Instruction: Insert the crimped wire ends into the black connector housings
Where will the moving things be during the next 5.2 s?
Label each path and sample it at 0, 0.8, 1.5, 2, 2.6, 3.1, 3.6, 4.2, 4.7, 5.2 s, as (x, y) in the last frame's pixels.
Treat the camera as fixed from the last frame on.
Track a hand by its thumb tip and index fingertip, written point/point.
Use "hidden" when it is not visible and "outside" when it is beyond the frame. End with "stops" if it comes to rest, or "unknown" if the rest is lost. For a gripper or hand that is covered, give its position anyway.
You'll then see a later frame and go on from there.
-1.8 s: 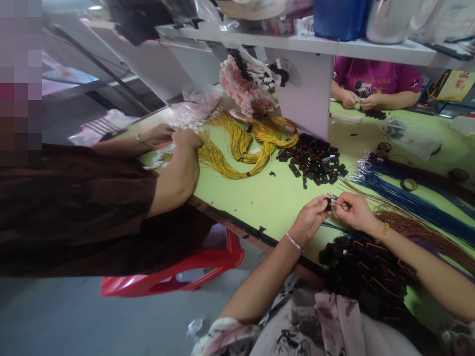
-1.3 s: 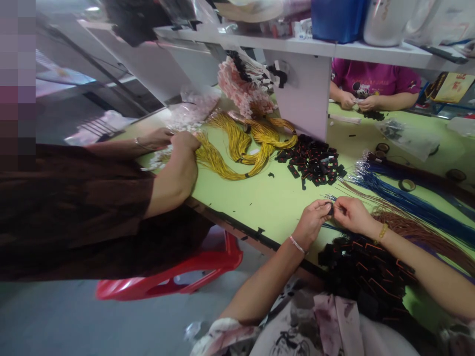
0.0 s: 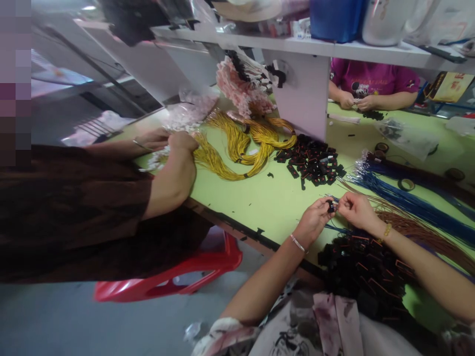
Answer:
black connector housing: hidden hidden hidden hidden (303, 181) (313, 206) (316, 208) (319, 213) (321, 209) (324, 205)
bunch of blue crimped wires: (343, 206) (342, 206) (331, 205) (331, 207) (330, 207) (327, 208) (329, 209) (329, 209) (341, 199) (337, 204)
left hand: (332, 203)/(333, 200) (335, 206)/(334, 205) (404, 276)/(414, 260) (319, 182)/(316, 178) (308, 188)/(308, 180) (314, 205)/(313, 199) (317, 206)/(317, 201) (322, 209)/(318, 207) (323, 206)/(321, 203) (324, 204)/(324, 198)
right hand: (341, 207)/(342, 211) (339, 209)/(341, 213) (326, 220)/(329, 221) (324, 219)/(324, 219) (327, 216)/(326, 217) (323, 212)/(326, 215) (325, 213)/(329, 216) (325, 212)/(327, 217) (342, 194)/(342, 195) (334, 207)/(336, 211)

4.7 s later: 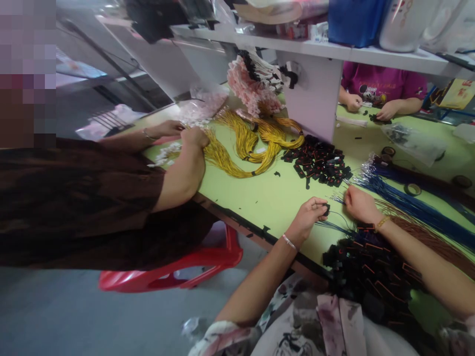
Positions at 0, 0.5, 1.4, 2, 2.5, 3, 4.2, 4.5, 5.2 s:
black connector housing: (327, 210) (330, 206) (333, 208) (352, 224) (338, 209) (338, 208) hidden hidden hidden
bunch of blue crimped wires: (346, 201) (343, 206) (343, 207) (348, 194) (350, 208) (350, 210) (335, 207) (333, 214) (330, 207)
left hand: (330, 207)/(327, 204) (330, 205)/(330, 199) (337, 205)/(332, 202) (361, 230)/(362, 223) (339, 207)/(337, 202) (340, 207)/(338, 202) (414, 285)/(422, 273) (329, 195)/(334, 189) (307, 183)/(304, 175)
right hand: (347, 196)/(347, 197) (340, 208)/(342, 213) (338, 208)/(341, 214) (347, 189)/(347, 190) (347, 211)/(349, 213) (347, 211)/(351, 214) (332, 219)/(336, 220) (329, 219)/(328, 224) (328, 209)/(328, 211)

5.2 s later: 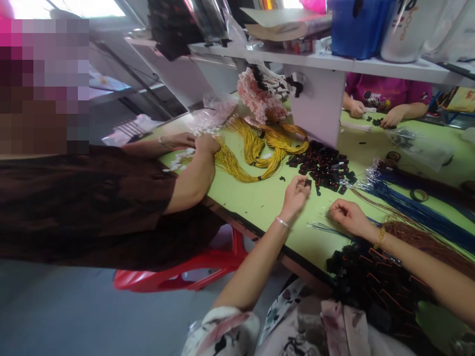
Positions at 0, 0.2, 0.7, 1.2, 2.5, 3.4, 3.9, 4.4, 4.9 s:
black connector housing: (307, 183) (323, 203) (328, 210) (328, 213) (330, 210) (334, 211) (338, 214) stops
bunch of blue crimped wires: (335, 213) (335, 212) (339, 213) (338, 214) (346, 207) (347, 211) (347, 212) (349, 204) (355, 196)
left hand: (311, 188)/(309, 180) (323, 205)/(322, 198) (328, 211)/(327, 203) (330, 217)/(327, 208) (333, 210)/(331, 205) (337, 209)/(336, 205) (341, 213)/(338, 208) (342, 212)/(339, 208) (345, 213)/(342, 208)
right hand: (332, 214)/(333, 216) (332, 215)/(334, 218) (336, 216)/(339, 220) (335, 218)/(338, 222) (347, 208)/(348, 209) (345, 215)/(347, 217) (344, 215)/(345, 219) (350, 201)/(350, 205) (355, 194)/(355, 194)

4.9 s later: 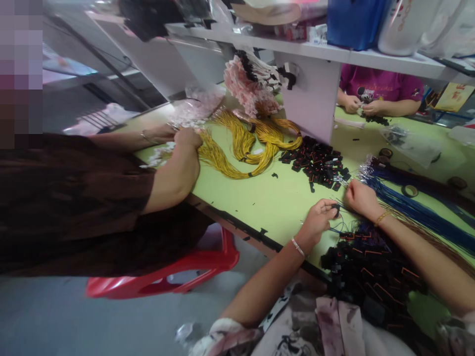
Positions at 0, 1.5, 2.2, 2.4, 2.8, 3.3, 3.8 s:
black connector housing: (335, 211) (335, 209) (345, 233) hidden hidden hidden hidden
black connector housing: hidden hidden hidden hidden hidden (336, 181) (326, 198)
bunch of blue crimped wires: (349, 193) (345, 209) (340, 205) (335, 206) (336, 204) stops
left hand: (340, 210)/(337, 205) (339, 208)/(336, 204) (357, 232)/(368, 227) (369, 249)/(386, 244) (377, 236)/(389, 234) (332, 191)/(336, 192) (327, 198)/(328, 192)
right hand: (349, 190)/(349, 191) (342, 210)/(343, 213) (339, 229)/(336, 226) (332, 221)/(330, 223) (328, 207)/(331, 210) (332, 205)/(333, 205) (334, 205)/(336, 208)

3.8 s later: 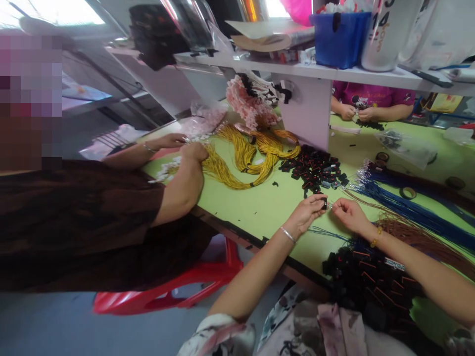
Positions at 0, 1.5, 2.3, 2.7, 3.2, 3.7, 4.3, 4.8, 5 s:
black connector housing: (324, 204) (317, 216) (325, 212) (327, 213) (328, 213) (328, 212) (333, 211) stops
bunch of blue crimped wires: (337, 208) (337, 208) (337, 212) (338, 211) (338, 210) (344, 200) (345, 210) stops
left hand: (325, 203)/(326, 197) (323, 214)/(319, 211) (326, 209)/(326, 205) (330, 212)/(327, 207) (333, 211)/(329, 208) (332, 210)/(329, 207) (334, 208)/(334, 206) (336, 210)/(335, 207) (338, 210)/(336, 209)
right hand: (333, 210)/(335, 213) (338, 209)/(338, 210) (334, 215)/(336, 218) (333, 215)/(336, 219) (335, 208)/(337, 214) (344, 199)/(344, 202) (342, 213)/(344, 215) stops

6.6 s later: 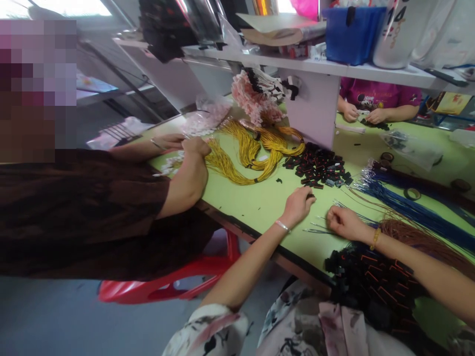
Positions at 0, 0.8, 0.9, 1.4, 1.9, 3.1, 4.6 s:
black connector housing: (310, 196) (325, 210) (325, 210) (329, 214) (327, 212) (337, 211) (337, 210)
bunch of blue crimped wires: (332, 218) (336, 212) (336, 212) (338, 214) (345, 207) (347, 212) (349, 209)
left hand: (316, 199)/(315, 197) (326, 207)/(329, 203) (327, 208)/(329, 203) (332, 209)/(330, 207) (331, 208)/(331, 206) (338, 208)/(338, 206) (337, 207)/(338, 204)
right hand: (332, 223)/(331, 223) (335, 216)/(336, 219) (334, 216)/(336, 219) (334, 217)/(337, 223) (348, 205)/(349, 208) (343, 214)/(345, 217) (346, 212)/(348, 215)

